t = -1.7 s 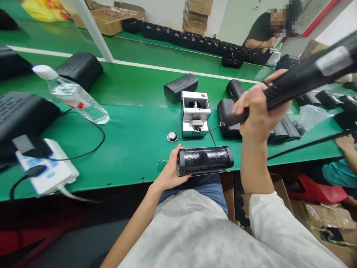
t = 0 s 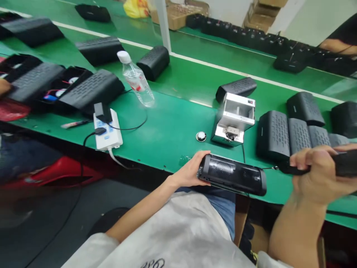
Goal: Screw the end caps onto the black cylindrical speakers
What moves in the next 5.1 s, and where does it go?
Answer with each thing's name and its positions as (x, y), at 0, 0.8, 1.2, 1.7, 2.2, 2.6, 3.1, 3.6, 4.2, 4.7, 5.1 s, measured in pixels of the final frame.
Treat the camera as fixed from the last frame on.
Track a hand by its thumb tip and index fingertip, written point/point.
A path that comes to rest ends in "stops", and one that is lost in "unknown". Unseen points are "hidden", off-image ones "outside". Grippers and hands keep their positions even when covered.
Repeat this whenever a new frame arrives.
black electric screwdriver: (332, 164) outside (347, 70) (347, 155) (280, 231) (248, 200) (261, 196) (298, 136) (332, 82) (353, 245) (310, 215)
black cylindrical speaker: (233, 175) (230, 173) (230, 173) (231, 174) (228, 175) (225, 172) (224, 172) (231, 172) (231, 173) (232, 173) (229, 173)
right hand: (308, 154)/(335, 151) outside (286, 83)/(306, 73) (332, 124)/(352, 132) (220, 189)/(242, 183) (207, 181)/(225, 180) (205, 178)/(220, 174) unknown

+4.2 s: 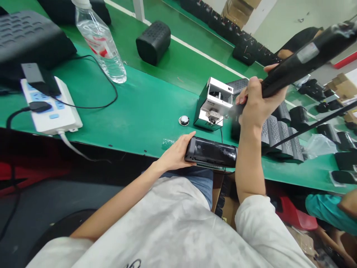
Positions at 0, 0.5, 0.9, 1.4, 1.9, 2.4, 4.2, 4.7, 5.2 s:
black electric screwdriver: (290, 69) (296, 167) (274, 157) (285, 156) (317, 95) (292, 69) hidden (288, 163) (311, 119)
right hand: (254, 71)/(262, 72) (292, 144)/(284, 163) (236, 153)/(256, 151) (231, 149)/(248, 150) (288, 77)/(303, 78) (256, 72)/(270, 71) unknown

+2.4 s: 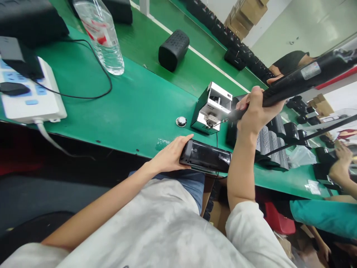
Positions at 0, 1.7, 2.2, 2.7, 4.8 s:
black electric screwdriver: (290, 86) hidden (282, 172) (304, 132) (335, 139)

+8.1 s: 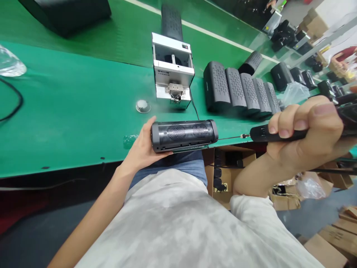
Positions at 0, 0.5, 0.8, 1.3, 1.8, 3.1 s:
black electric screwdriver: hidden (324, 97) outside outside outside (341, 132)

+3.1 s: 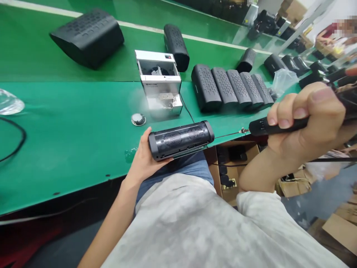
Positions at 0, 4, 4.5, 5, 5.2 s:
black electric screwdriver: (312, 118) (230, 129) (245, 134) (287, 120) (270, 54)
black cylindrical speaker: (181, 140) (184, 43) stops
black cylindrical speaker: (176, 46) outside (199, 132) (182, 141) (180, 141)
left hand: (174, 160)/(152, 129) outside (168, 152)/(162, 121) (167, 159)/(150, 128) (168, 161)/(147, 127)
right hand: (312, 95)/(332, 97) (230, 121)/(224, 123) (246, 128)/(238, 127) (317, 108)/(312, 111) (279, 24)/(261, 49)

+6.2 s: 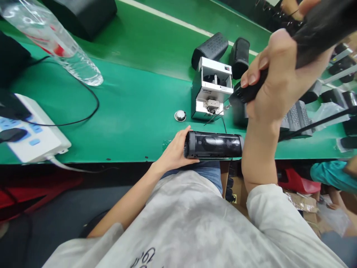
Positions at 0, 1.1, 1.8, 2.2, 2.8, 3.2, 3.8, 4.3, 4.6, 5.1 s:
black electric screwdriver: (298, 48) (250, 59) (252, 58) (323, 60) (290, 40) (308, 57) (278, 66) (257, 72) outside (295, 35)
black cylindrical speaker: (214, 146) (211, 146) (213, 146) (215, 146) (214, 146) (213, 147) (205, 146) (199, 145) (212, 145) (212, 146)
right hand: (270, 36)/(291, 15) (197, 88)/(210, 75) (193, 84)/(202, 83) (297, 5)/(288, 11) (262, 38)/(280, 26) (276, 47)/(294, 31) unknown

